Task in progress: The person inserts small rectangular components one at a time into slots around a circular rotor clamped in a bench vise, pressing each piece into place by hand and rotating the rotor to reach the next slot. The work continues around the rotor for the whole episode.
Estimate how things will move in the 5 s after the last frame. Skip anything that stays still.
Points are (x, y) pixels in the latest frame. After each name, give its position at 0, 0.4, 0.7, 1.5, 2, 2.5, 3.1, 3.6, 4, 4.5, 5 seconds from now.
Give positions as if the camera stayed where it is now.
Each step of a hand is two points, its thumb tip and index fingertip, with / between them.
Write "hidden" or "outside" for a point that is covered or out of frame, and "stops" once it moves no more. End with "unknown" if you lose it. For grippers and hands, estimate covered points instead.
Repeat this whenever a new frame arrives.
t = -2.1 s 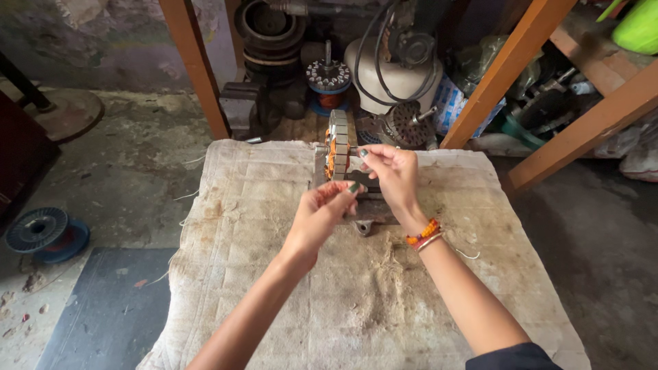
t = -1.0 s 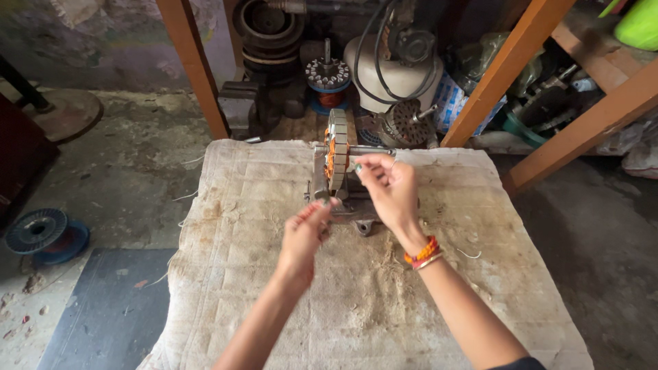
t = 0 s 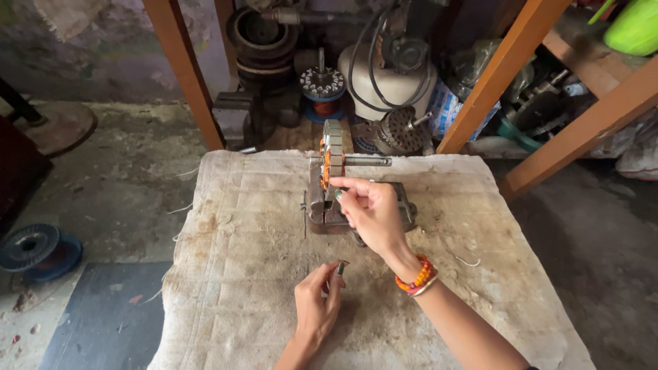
left hand: (336, 274)/(340, 263) (347, 275)/(346, 267) (349, 274)/(348, 268) (350, 273)/(349, 268) (350, 273)/(349, 268) (351, 273)/(350, 267) (351, 272)/(349, 267) (351, 272)/(350, 266) (344, 241)/(350, 226) (356, 229)/(353, 228) (362, 236)/(357, 239)
right hand: (342, 196)/(332, 183) (357, 189)/(345, 180) (361, 193)/(346, 181) (366, 188)/(346, 171) (365, 192)/(350, 171) (371, 182)/(354, 166) (370, 180)/(354, 164) (368, 190)/(354, 170) (366, 213)/(360, 189) (382, 227)/(374, 215) (371, 161)/(359, 137)

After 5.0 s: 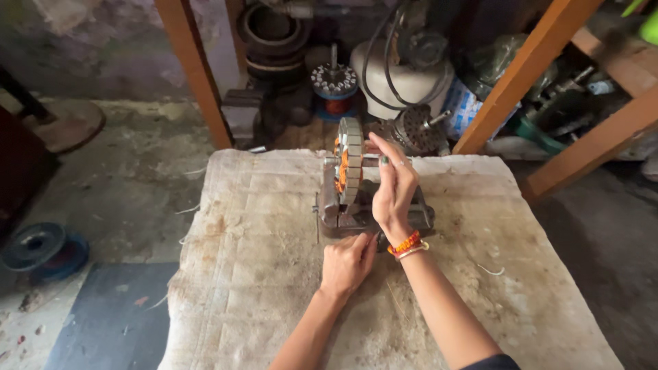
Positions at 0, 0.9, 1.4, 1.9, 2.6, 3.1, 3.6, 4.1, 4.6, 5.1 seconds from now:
left hand: (374, 239)/(369, 242) (374, 241)/(369, 244) (375, 241)/(370, 243) (374, 241)/(368, 246) (375, 240)/(370, 243) (374, 240)/(369, 243) (374, 239)/(369, 244) (374, 239)/(369, 244) (380, 242)/(373, 244) (335, 138)/(336, 132)
right hand: (386, 162)/(373, 136) (362, 148)/(360, 139) (363, 156)/(357, 140) (364, 157)/(356, 141) (362, 160)/(356, 142) (369, 149)/(356, 140) (368, 160)/(358, 141) (368, 161)/(356, 142) (370, 153)/(363, 138) (371, 148)/(363, 141)

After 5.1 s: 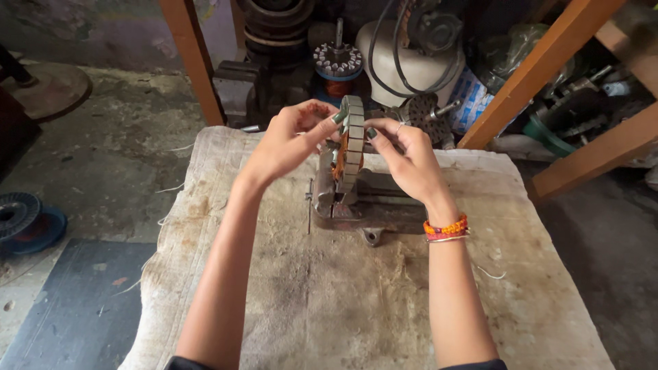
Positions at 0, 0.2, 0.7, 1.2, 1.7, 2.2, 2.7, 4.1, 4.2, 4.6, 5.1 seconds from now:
thin copper wire strand: (366, 127) (367, 128) (368, 131) (370, 133) (369, 136) (366, 144) (366, 144) (367, 143) (367, 142) (367, 136) (358, 131)
left hand: (335, 121)/(337, 116) (334, 132)/(338, 111) (344, 154)/(341, 116) (343, 133)/(342, 113) (342, 126)/(341, 113) (335, 147)/(336, 140) (335, 145)/(334, 139) (336, 144)/(333, 138) (335, 143)/(332, 138) (334, 144)/(332, 137) (334, 137)/(338, 125)
right hand: (372, 136)/(364, 127) (371, 135)/(364, 132) (372, 137)/(365, 142) (378, 137)/(367, 150) (373, 139)/(362, 139) (373, 151)/(366, 142) (371, 150)/(365, 146) (371, 146)/(365, 143) (374, 144)/(367, 139) (377, 137)/(370, 131) (373, 140)/(371, 130)

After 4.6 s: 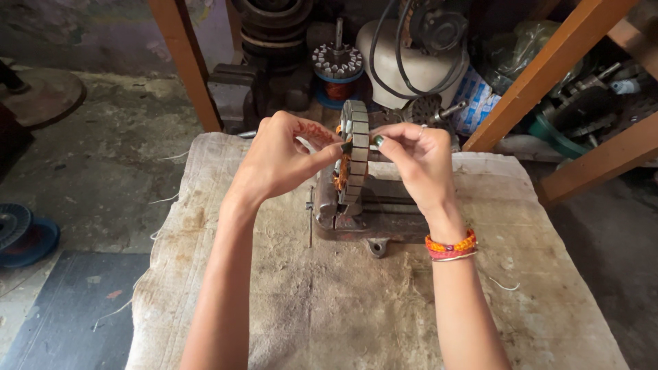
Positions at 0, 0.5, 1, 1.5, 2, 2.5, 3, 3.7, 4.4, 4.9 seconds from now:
thin copper wire strand: (370, 140) (361, 135) (368, 143) (369, 147) (374, 180) (398, 167) (383, 166) (365, 137) (348, 160) (346, 188)
left hand: (336, 149)/(333, 141) (336, 142)/(340, 129) (322, 194)/(345, 137) (323, 196)/(343, 137) (339, 139)/(352, 100) (377, 168)/(378, 160) (386, 165)/(391, 147) (323, 119)/(313, 121) (318, 171)/(316, 169) (331, 209)/(342, 194)
right hand: (380, 140)/(373, 135) (377, 144)/(374, 134) (376, 149)/(373, 137) (380, 151)/(373, 139) (375, 190)/(378, 172) (407, 170)/(409, 158) (380, 178)/(371, 151) (383, 146)/(379, 144) (380, 158)/(377, 148) (351, 190)/(338, 165)

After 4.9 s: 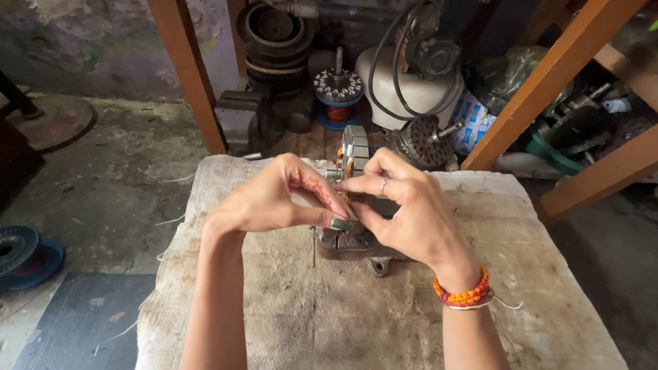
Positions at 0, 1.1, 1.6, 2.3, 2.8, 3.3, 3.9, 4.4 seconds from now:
thin copper wire strand: (347, 208) (344, 193) (351, 177) (348, 163) (345, 168) (348, 169) (336, 188) (344, 178)
left hand: (334, 228)/(344, 214) (342, 173)/(348, 165) (331, 164)/(336, 158) (345, 143)/(347, 135) (332, 156)/(334, 146) (311, 174)/(315, 168) (324, 194)/(322, 179) (333, 175)/(332, 165)
right hand: (353, 209)/(339, 185) (357, 215)/(346, 205) (372, 194)/(365, 189) (387, 168)/(379, 172) (373, 174)/(369, 172) (386, 157)/(382, 153) (342, 199)/(339, 183) (344, 194)/(346, 178)

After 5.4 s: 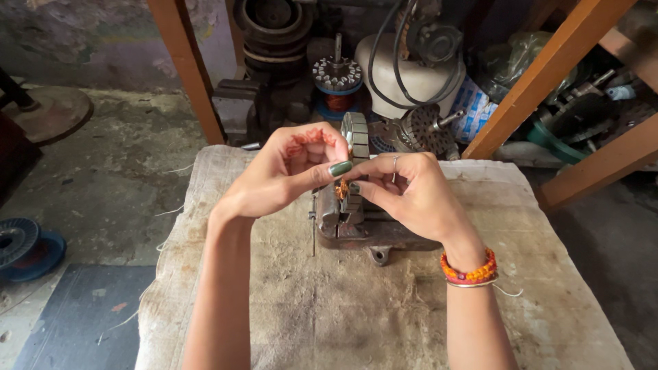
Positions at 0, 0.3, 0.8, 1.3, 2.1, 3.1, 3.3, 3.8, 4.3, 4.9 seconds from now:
thin copper wire strand: (347, 172) (345, 167) (352, 171) (359, 172) (358, 166) (361, 156) (364, 158) (353, 151) (347, 163) (346, 174)
left hand: (344, 172)/(343, 162) (339, 184)/(338, 153) (340, 164)/(342, 154) (347, 135)/(351, 142) (345, 145)/(346, 144) (356, 137)/(358, 130) (365, 148)/(365, 143) (332, 130)/(335, 125) (318, 157)/(318, 153) (317, 185)/(329, 179)
right hand: (361, 188)/(349, 177) (359, 181)/(355, 174) (368, 180)/(364, 176) (374, 176)/(372, 174) (366, 173)/(364, 168) (375, 159)/(373, 164) (378, 162)/(377, 164) (376, 155)/(372, 163) (380, 154)/(374, 161) (373, 158)/(366, 152)

